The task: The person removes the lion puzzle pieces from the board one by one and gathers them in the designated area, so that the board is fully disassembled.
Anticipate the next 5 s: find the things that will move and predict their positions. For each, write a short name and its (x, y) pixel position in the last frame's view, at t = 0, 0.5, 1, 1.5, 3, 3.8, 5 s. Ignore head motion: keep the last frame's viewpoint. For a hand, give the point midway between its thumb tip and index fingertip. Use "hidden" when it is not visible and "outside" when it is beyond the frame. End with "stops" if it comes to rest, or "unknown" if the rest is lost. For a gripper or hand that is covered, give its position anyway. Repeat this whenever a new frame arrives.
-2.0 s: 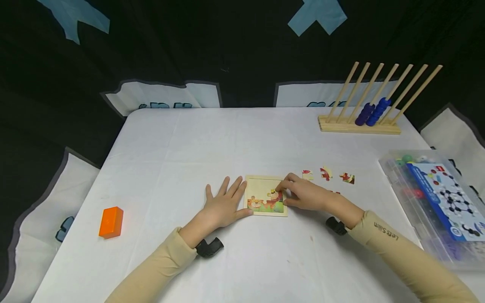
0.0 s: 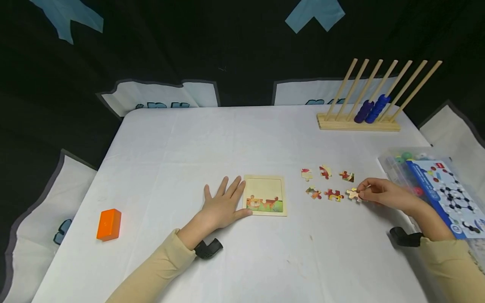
right hand: (350, 193) (352, 194) (300, 192) (248, 202) (246, 204) (245, 205) (244, 201)

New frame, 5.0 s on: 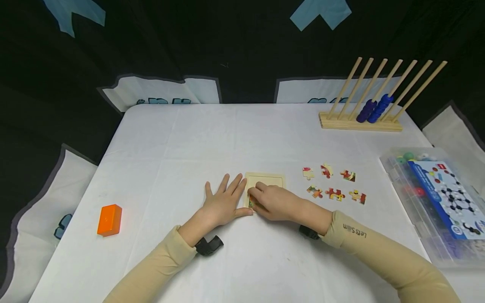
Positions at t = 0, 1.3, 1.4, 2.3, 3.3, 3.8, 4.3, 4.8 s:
green and orange corner puzzle piece: (252, 202) (252, 200) (253, 199) (250, 197) (258, 191) stops
right hand: (245, 199) (246, 198) (247, 197) (249, 193) (257, 189) (254, 185) stops

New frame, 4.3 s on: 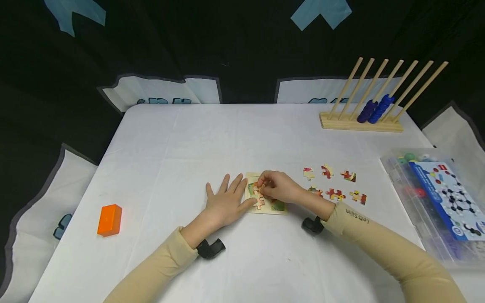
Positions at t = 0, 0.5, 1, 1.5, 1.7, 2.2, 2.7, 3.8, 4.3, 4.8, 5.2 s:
green and orange corner puzzle piece: (255, 188) (256, 189) (256, 188) (255, 186) (264, 182) (308, 192) (315, 215) (309, 213) stops
right hand: (254, 189) (253, 189) (251, 186) (254, 183) (261, 180) (303, 193) (311, 215) (264, 191) (252, 194) (253, 200) (255, 200)

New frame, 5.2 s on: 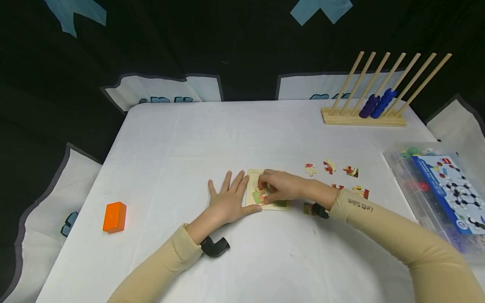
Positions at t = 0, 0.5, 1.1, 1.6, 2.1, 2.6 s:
green and orange edge puzzle piece: (259, 197) (280, 185) (341, 209) (341, 211) hidden hidden
right hand: (256, 197) (278, 188) (337, 211) (316, 196) (275, 196) (277, 197)

